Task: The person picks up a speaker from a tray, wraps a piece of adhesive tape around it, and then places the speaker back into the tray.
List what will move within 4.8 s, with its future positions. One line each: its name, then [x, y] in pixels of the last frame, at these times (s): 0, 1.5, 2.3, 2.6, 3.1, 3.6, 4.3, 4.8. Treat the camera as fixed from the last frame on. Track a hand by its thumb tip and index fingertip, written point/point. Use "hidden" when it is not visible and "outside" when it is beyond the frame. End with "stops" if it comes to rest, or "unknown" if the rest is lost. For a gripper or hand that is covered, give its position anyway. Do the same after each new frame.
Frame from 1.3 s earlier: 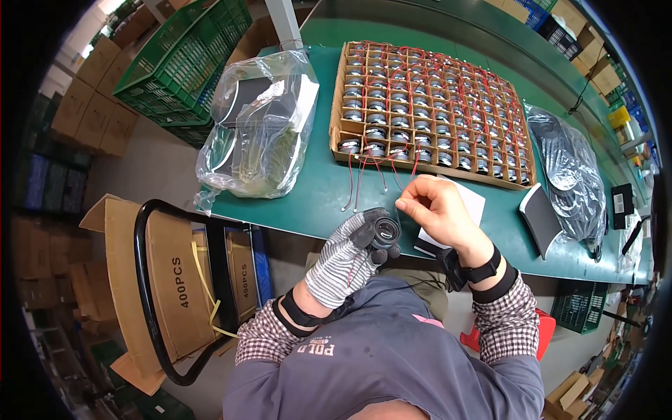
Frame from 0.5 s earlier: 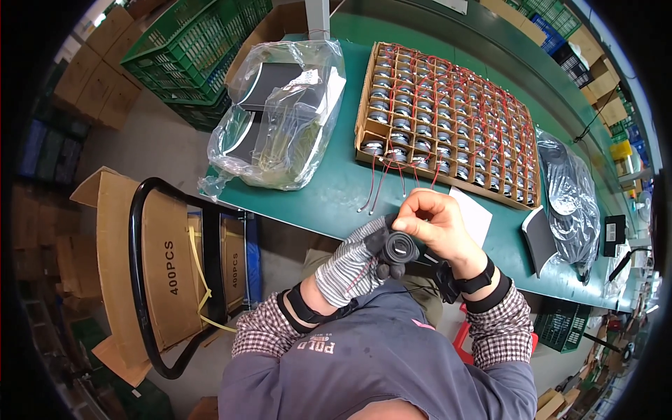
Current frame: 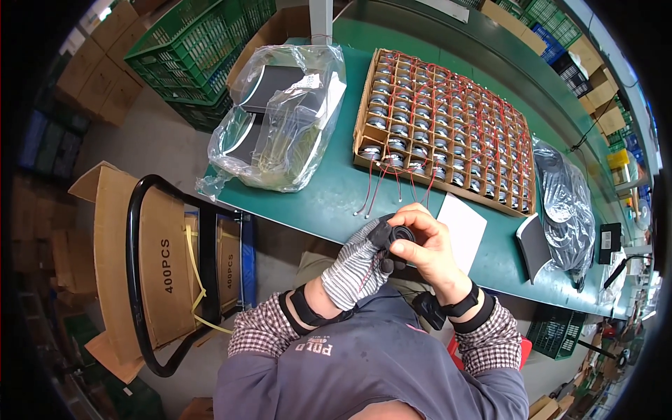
small round speaker with red wires: [400, 239] [380, 128] [378, 130] [378, 131] [377, 134] stops
small round speaker with red wires: [377, 123] hidden hidden hidden hidden [373, 108] [424, 228] [414, 247]
left hand: [400, 245]/[403, 232] [390, 137]/[369, 128] [394, 138]/[375, 128] [394, 137]/[375, 130] [388, 139]/[371, 133] [374, 142]/[357, 112] [424, 229]/[423, 221] [409, 233]/[415, 224]
right hand: [391, 248]/[391, 226] [391, 119]/[388, 115] [390, 118]/[388, 111] [389, 116]/[390, 112] [387, 119]/[387, 112] [386, 107]/[394, 107] [443, 248]/[440, 249] [443, 252]/[445, 248]

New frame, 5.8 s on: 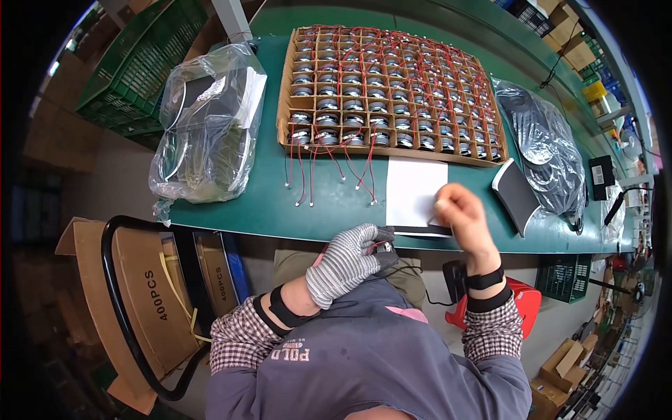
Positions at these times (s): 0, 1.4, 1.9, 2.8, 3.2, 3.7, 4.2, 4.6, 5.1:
small round speaker with red wires: [382, 245] [357, 233] [346, 223] [327, 210] [331, 214] [323, 211] [343, 223] [350, 233] [341, 243]
black adhesive tape strip: [414, 229] [373, 230] [373, 227] [365, 224] [367, 216] [360, 227] [369, 212] [349, 215] [339, 228]
left hand: [389, 258]/[390, 240] [366, 237]/[359, 220] [355, 232]/[340, 211] [320, 212]/[318, 192] [318, 215]/[323, 196] [310, 208]/[315, 195] [324, 222]/[343, 204] [332, 224]/[352, 202] [330, 229]/[353, 204]
right hand: [439, 205]/[440, 204] [377, 235]/[386, 238] [418, 196]/[420, 207] [403, 240]/[405, 238] [400, 220]/[401, 222] [394, 244]/[398, 243] [384, 205]/[390, 211] [352, 205]/[354, 203] [339, 212]/[336, 209]

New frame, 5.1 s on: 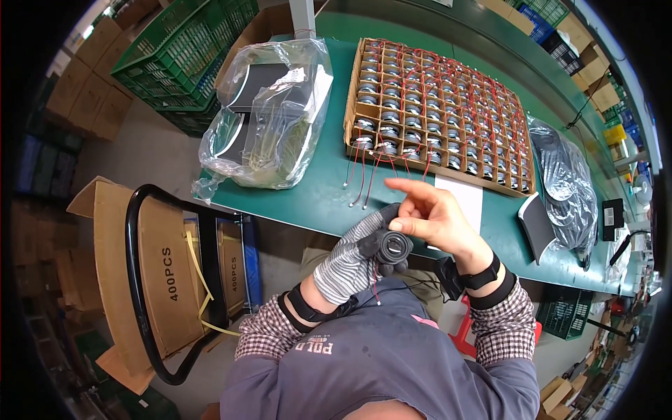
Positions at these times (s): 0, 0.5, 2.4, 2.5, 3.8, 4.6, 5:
small round speaker with red wires: [394, 247] [394, 238] [360, 102] [360, 102] [368, 113] stops
small round speaker with red wires: [391, 118] [391, 118] hidden hidden [413, 195] [413, 271] [411, 265]
left hand: [390, 232]/[403, 213] [386, 225]/[401, 212] [377, 108]/[360, 101] [378, 108]/[359, 100] [406, 193]/[408, 174] [417, 272]/[428, 260] [414, 274]/[426, 262]
right hand: [394, 218]/[390, 216] [408, 227]/[396, 225] [403, 114]/[403, 107] [403, 113]/[403, 106] [432, 218]/[434, 214] [436, 245]/[439, 243] [441, 245]/[444, 241]

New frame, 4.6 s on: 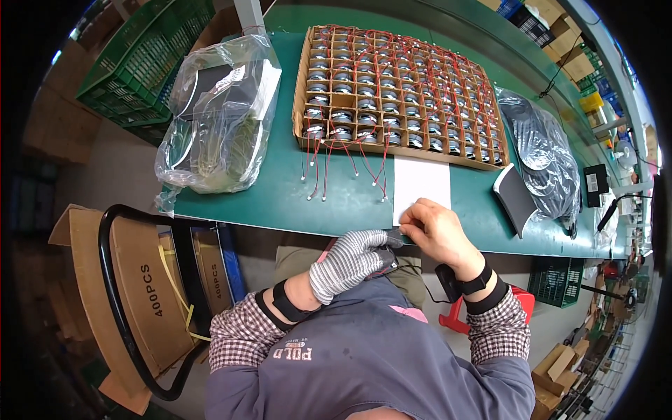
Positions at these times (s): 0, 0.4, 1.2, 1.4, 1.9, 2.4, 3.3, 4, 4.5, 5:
small round speaker with red wires: [385, 258] [383, 252] [375, 245] [373, 243] [371, 231] [364, 232] [361, 230] [351, 228] [334, 219] [323, 208]
black adhesive tape strip: [400, 231] [404, 230] [399, 221] [445, 210] [399, 223] [379, 227] [370, 223] [366, 226] [369, 213] [370, 224]
left hand: [389, 259]/[400, 246] [386, 261]/[399, 248] [382, 250]/[383, 241] [378, 248]/[381, 243] [360, 216]/[378, 210] [350, 216]/[369, 210] [348, 218]/[362, 215] [363, 231]/[359, 212] [351, 226]/[331, 198] [322, 212]/[319, 187]
right hand: [408, 229]/[410, 226] [413, 228]/[415, 223] [402, 213]/[406, 213] [464, 189]/[462, 194] [415, 229]/[417, 231] [384, 227]/[389, 230] [372, 225]/[377, 227] [370, 230]/[377, 234] [387, 229]/[405, 230] [406, 237]/[414, 237]

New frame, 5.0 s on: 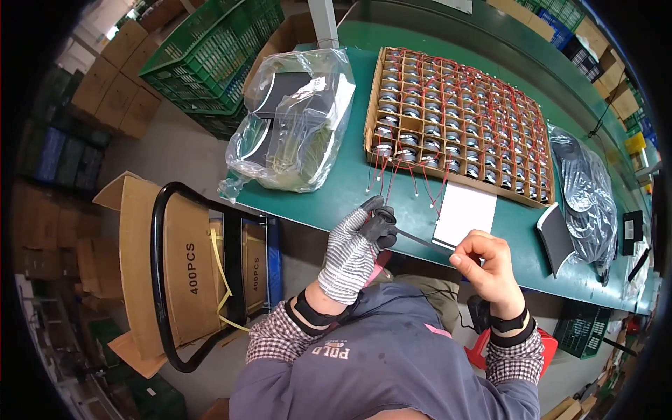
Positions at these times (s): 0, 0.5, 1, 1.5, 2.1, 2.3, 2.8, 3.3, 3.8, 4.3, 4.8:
small round speaker with red wires: [382, 220] [398, 227] [407, 239] [404, 246] [407, 243] [409, 241] [393, 234] [392, 238] [389, 234] [387, 238] [392, 233]
black adhesive tape strip: [422, 241] [423, 233] [414, 222] [402, 232] [408, 230] [411, 230] [401, 230] [399, 231] [398, 229] [395, 231] hidden
left hand: [381, 223]/[380, 201] [384, 224]/[392, 211] [395, 234]/[410, 222] [398, 234]/[413, 227] [392, 223]/[412, 220] [397, 230]/[406, 213] [411, 249]/[375, 205] [407, 248]/[384, 211] [401, 242]/[383, 203] [403, 246]/[375, 213] [409, 234]/[391, 200]
right hand: [453, 259]/[459, 259] [444, 231]/[450, 236] [416, 213]/[423, 214] [403, 222]/[409, 222] [419, 247]/[397, 225] [420, 244]/[404, 222] [413, 240]/[413, 238] [407, 236]/[408, 237] [409, 234]/[413, 236] [409, 236]/[412, 232] [405, 218]/[388, 204]

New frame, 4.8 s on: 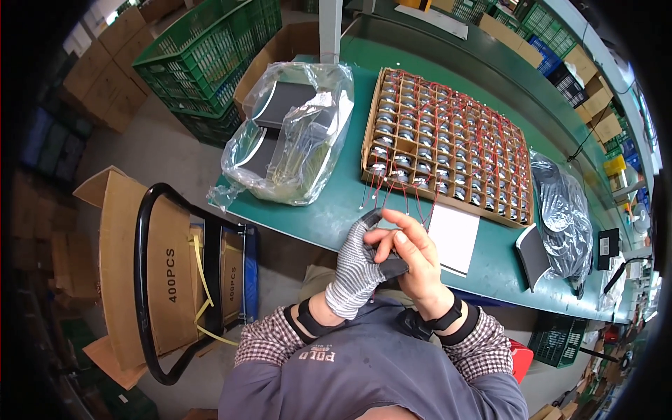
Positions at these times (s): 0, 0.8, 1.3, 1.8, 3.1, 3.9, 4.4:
small round speaker with red wires: [384, 250] [404, 141] hidden hidden [407, 149] stops
small round speaker with red wires: [424, 153] hidden hidden [443, 153] [408, 272] [407, 271] [411, 257]
black adhesive tape strip: hidden hidden hidden hidden [425, 264] [505, 259] [432, 267]
left hand: [401, 252]/[383, 218] [417, 152]/[402, 141] [419, 151]/[402, 139] [435, 170]/[421, 144] [410, 264]/[419, 259] [410, 269]/[420, 263] [406, 245]/[418, 240]
right hand: [401, 236]/[384, 223] [444, 147]/[443, 140] [434, 150]/[439, 144] [459, 147]/[467, 152] [428, 261]/[430, 258] [532, 251]/[527, 256] [443, 268]/[445, 270]

